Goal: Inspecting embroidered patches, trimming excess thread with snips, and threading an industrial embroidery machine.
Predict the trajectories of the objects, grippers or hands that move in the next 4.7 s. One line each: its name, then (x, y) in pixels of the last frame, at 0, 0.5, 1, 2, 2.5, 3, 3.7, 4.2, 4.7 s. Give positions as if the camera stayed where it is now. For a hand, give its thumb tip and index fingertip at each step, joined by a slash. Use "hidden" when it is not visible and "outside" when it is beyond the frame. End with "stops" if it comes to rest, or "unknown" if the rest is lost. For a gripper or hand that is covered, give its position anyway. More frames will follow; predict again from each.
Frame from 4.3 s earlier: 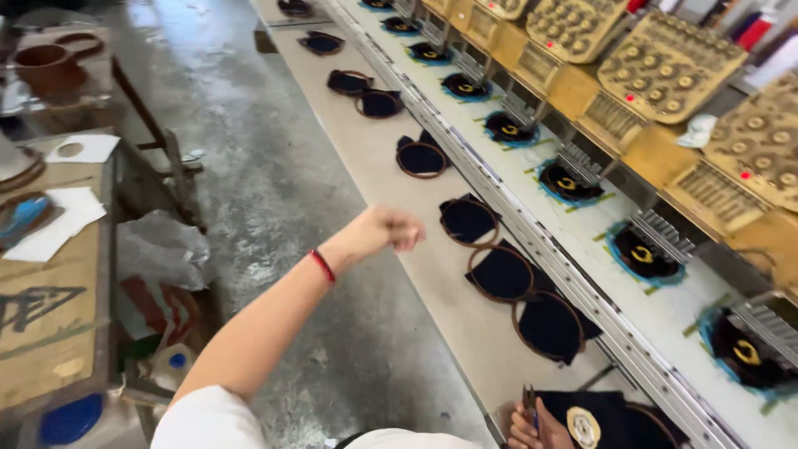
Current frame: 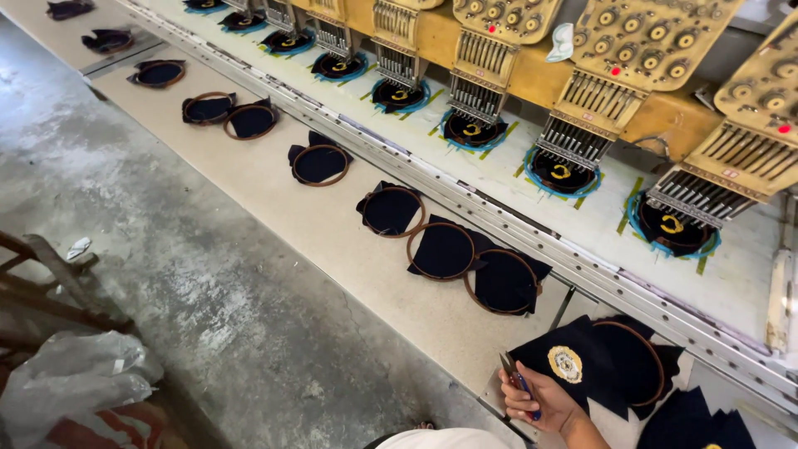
thread snips with blue and red handles: (516, 378) (517, 384) (515, 384) (513, 401) outside outside outside outside outside
navy fabric piece with gold embroidered badge: (569, 364) (569, 364) (569, 364) (569, 364) (570, 370) outside outside outside outside
right hand: (516, 363)/(505, 381) (516, 367)/(506, 385) (512, 367)/(503, 386) (508, 377)/(495, 384) (563, 446)/outside outside outside outside outside

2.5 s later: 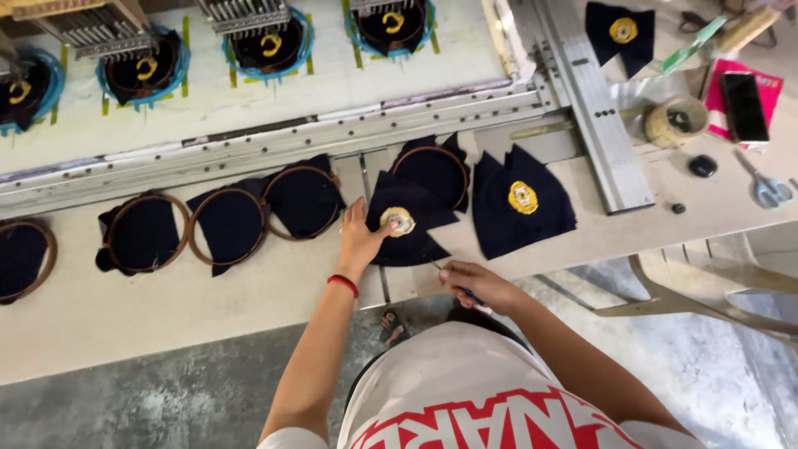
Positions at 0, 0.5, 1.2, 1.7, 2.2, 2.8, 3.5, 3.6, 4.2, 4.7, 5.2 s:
thread snips with blue and red handles: (464, 291) (542, 206) (624, 176) (610, 221) (618, 218) (617, 212) (610, 217) (614, 216) (605, 221) (600, 220) (592, 206)
navy fabric piece with gold embroidered badge: (401, 222) (525, 219) (616, 217) (684, 239) (697, 233) (699, 220) (675, 215) (677, 214) (661, 213) (644, 213) (662, 212)
left hand: (398, 225)/(362, 199) (517, 269)/(519, 271) (553, 229)/(538, 221) (582, 252)/(571, 233) (589, 245)/(578, 223) (595, 234)/(592, 222) (584, 229)/(580, 218) (584, 229)/(571, 208) (582, 231)/(578, 218) (565, 232)/(562, 225) (578, 227)/(570, 208)
right hand: (440, 273)/(439, 282) (510, 213)/(529, 223) (615, 190)/(612, 155) (612, 227)/(602, 216) (617, 228)/(615, 195) (612, 226)/(621, 195) (610, 229)/(617, 205) (611, 224)/(620, 206) (606, 227)/(609, 212) (604, 232)/(603, 208) (591, 218)/(599, 194)

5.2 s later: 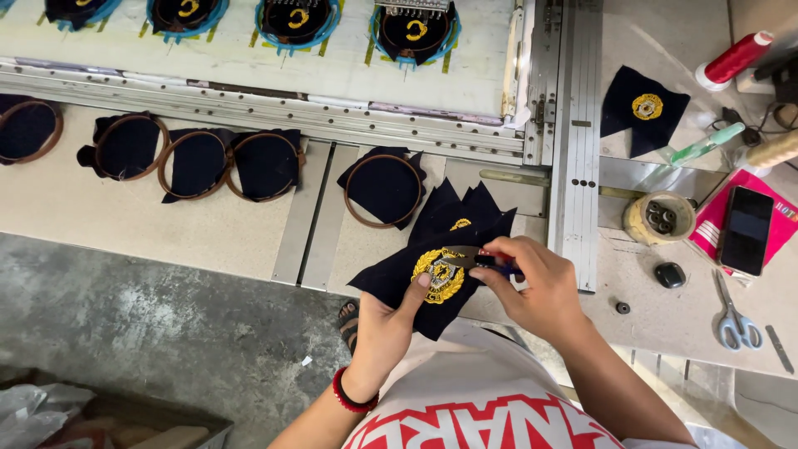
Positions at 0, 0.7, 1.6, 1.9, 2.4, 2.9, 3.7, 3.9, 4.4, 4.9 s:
thread snips with blue and red handles: (478, 259) (476, 253) (486, 261) (482, 265) (482, 267) (484, 271) (468, 268) (473, 267) (491, 269) (484, 268)
navy fabric piece with gold embroidered badge: (438, 276) (439, 274) (449, 267) (449, 265) (447, 265) (444, 267) (432, 267) (439, 264) (458, 264) (459, 269)
left hand: (428, 271)/(441, 251) (428, 278)/(430, 250) (439, 268)/(439, 239) (431, 266)/(437, 245) (430, 264)/(436, 241) (426, 266)/(435, 248) (422, 270)/(407, 257) (478, 246)/(466, 229) (447, 265)/(439, 254) (445, 267)/(451, 240)
right hand: (473, 270)/(488, 250) (472, 265)/(484, 246) (482, 271)/(496, 251) (474, 272)/(491, 258) (476, 274)/(490, 260) (470, 277)/(485, 269) (457, 281)/(473, 259) (450, 284)/(478, 262) (473, 285)/(502, 269) (478, 280)/(493, 256)

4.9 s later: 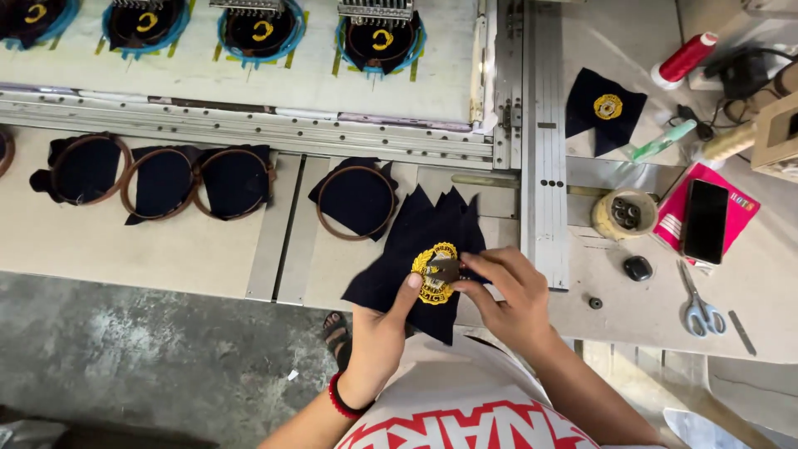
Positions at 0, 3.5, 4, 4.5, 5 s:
thread snips with blue and red handles: (459, 271) hidden outside (396, 314) (374, 252)
navy fabric piece with gold embroidered badge: (433, 273) hidden outside (359, 337) (334, 261)

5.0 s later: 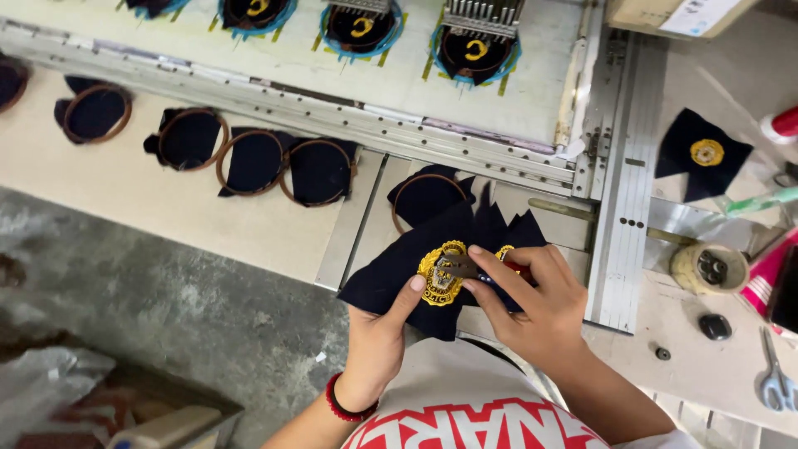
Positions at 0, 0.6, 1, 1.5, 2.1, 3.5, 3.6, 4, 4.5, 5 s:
thread snips with blue and red handles: (478, 271) (459, 279) (450, 286) (450, 299) (452, 304) (454, 302) (446, 309) (456, 304) (449, 285) (424, 187)
navy fabric piece with gold embroidered badge: (440, 272) (425, 275) (429, 283) (417, 294) (422, 295) (420, 300) (422, 300) (420, 300) (418, 288) (346, 261)
left hand: (423, 277)/(421, 242) (405, 278)/(415, 244) (413, 285)/(429, 263) (401, 299)/(414, 262) (403, 298)/(419, 268) (402, 298)/(417, 264) (405, 295)/(423, 275) (401, 295)/(419, 265) (400, 285)/(408, 262) (336, 267)/(337, 249)
right hand: (467, 273)/(476, 251) (452, 282)/(463, 260) (441, 291)/(452, 264) (441, 306)/(454, 277) (444, 314)/(451, 289) (443, 311)/(451, 287) (432, 320)/(439, 290) (450, 308)/(459, 286) (448, 294)/(454, 271) (422, 200)/(410, 171)

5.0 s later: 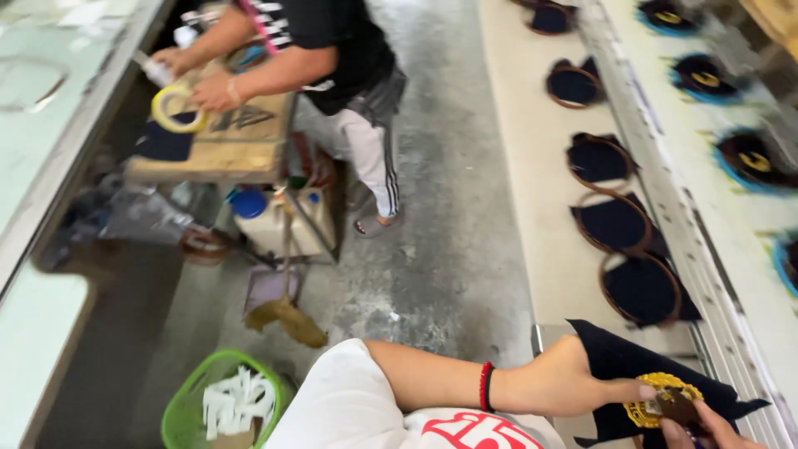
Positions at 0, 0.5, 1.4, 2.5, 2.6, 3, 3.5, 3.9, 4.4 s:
thread snips with blue and red handles: (686, 415) (664, 370) outside outside outside outside outside outside outside
navy fabric piece with gold embroidered badge: (655, 397) (620, 350) outside outside outside outside outside outside outside
left hand: (651, 392)/(653, 378) (613, 342)/(615, 333) (711, 444)/outside outside outside outside outside outside outside
right hand: (669, 416)/(695, 391) (652, 383)/(676, 351) outside outside outside outside outside outside outside

